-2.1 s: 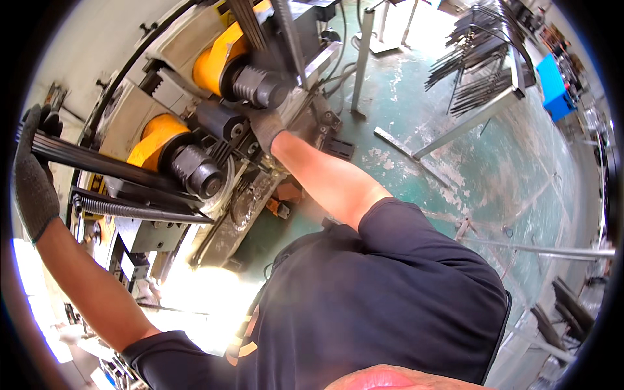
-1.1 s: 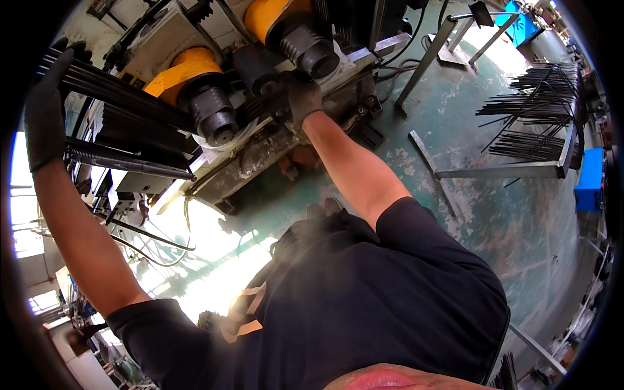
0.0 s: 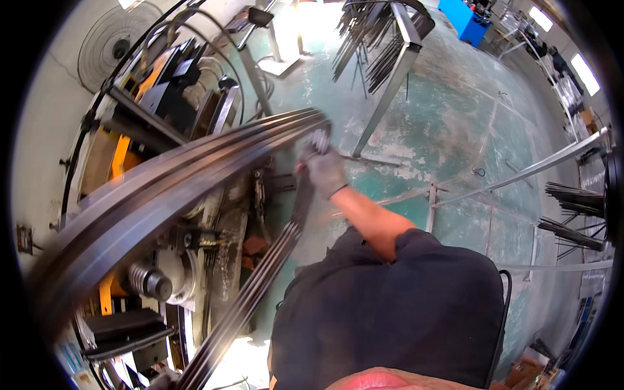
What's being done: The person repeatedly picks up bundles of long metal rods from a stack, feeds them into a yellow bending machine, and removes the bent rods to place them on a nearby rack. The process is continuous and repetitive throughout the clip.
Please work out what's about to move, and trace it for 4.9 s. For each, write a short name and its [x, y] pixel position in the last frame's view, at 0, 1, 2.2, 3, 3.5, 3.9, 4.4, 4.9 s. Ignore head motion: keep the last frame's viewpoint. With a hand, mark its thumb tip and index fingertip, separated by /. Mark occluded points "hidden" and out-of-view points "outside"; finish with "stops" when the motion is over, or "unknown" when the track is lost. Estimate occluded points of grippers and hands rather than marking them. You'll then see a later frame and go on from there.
bundle of dark metal rods: [308, 180] [424, 37] [406, 20] [413, 23] [398, 3] outside hidden hidden
stack of bent U-shaped metal rods: [395, 49] [395, 49] [395, 49] [406, 32] outside outside outside hidden
left hand: [154, 366]/[148, 357] [314, 84]/[313, 83] outside outside outside outside [407, 13]/[410, 15] [397, 61]/[404, 62]
right hand: [304, 144]/[302, 150] [418, 29]/[416, 28] [418, 21]/[415, 15] [418, 18]/[425, 24] outside/[414, 4] outside [411, 41]/[414, 44] [416, 67]/[424, 68]

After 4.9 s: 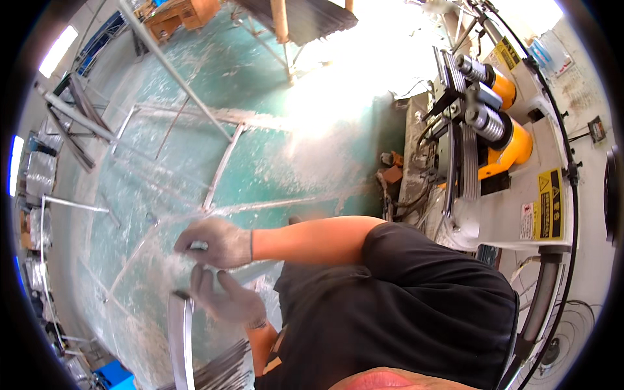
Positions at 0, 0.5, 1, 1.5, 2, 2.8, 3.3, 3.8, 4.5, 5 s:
bundle of dark metal rods: hidden hidden hidden hidden hidden hidden [313, 6] [327, 13] [402, 27] [449, 75]
left hand: [218, 271]/[207, 267] [263, 98]/[265, 98] outside outside outside outside [309, 9]/[313, 11] outside outside [434, 21]/[436, 27]
right hand: [194, 251]/[183, 247] [338, 90]/[337, 89] [347, 51]/[350, 53] [342, 22]/[347, 23] [346, 22]/[347, 24] [331, 27]/[335, 30] [351, 38]/[358, 41] [375, 74]/[375, 75] [414, 122]/[415, 122] [467, 123]/[468, 128]

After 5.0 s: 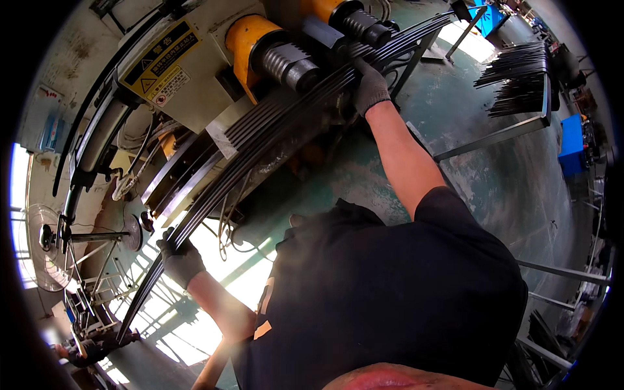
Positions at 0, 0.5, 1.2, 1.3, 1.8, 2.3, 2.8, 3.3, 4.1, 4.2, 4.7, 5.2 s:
bundle of dark metal rods: [288, 119] [291, 106] [296, 103] [291, 91] [285, 95] [227, 134] [205, 158] [216, 157] [313, 77] [312, 75] [306, 72] [306, 72]
left hand: [156, 243]/[163, 232] [184, 177]/[193, 168] [180, 181]/[184, 169] [176, 187]/[180, 173] [177, 188]/[181, 176] [144, 235]/[146, 218] [124, 277]/[124, 266] [119, 280]/[121, 270] [229, 200]/[234, 198] [231, 200]/[233, 199] [220, 195]/[223, 190] [176, 196]/[180, 180]
right hand: [357, 57]/[351, 57] [343, 59]/[338, 65] [361, 71]/[355, 74] [370, 83]/[364, 86] [369, 116]/[366, 121] [361, 142]/[359, 148] [361, 193]/[360, 199] [364, 207]/[365, 212] [347, 158]/[353, 160] [352, 160]/[357, 163] [358, 144]/[361, 146] [358, 70]/[352, 73]

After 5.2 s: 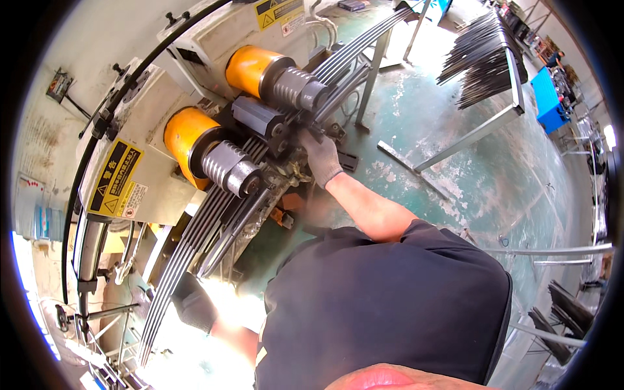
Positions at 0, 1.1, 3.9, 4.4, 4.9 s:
bundle of dark metal rods: [255, 148] [251, 155] [248, 187] [250, 178] [320, 168]
left hand: [172, 294]/[171, 279] [75, 149]/[74, 120] unknown
right hand: [305, 132]/[301, 134] [419, 144]/[406, 31] [276, 127]/[273, 126] [274, 131]/[269, 128] [353, 139]/[350, 139]

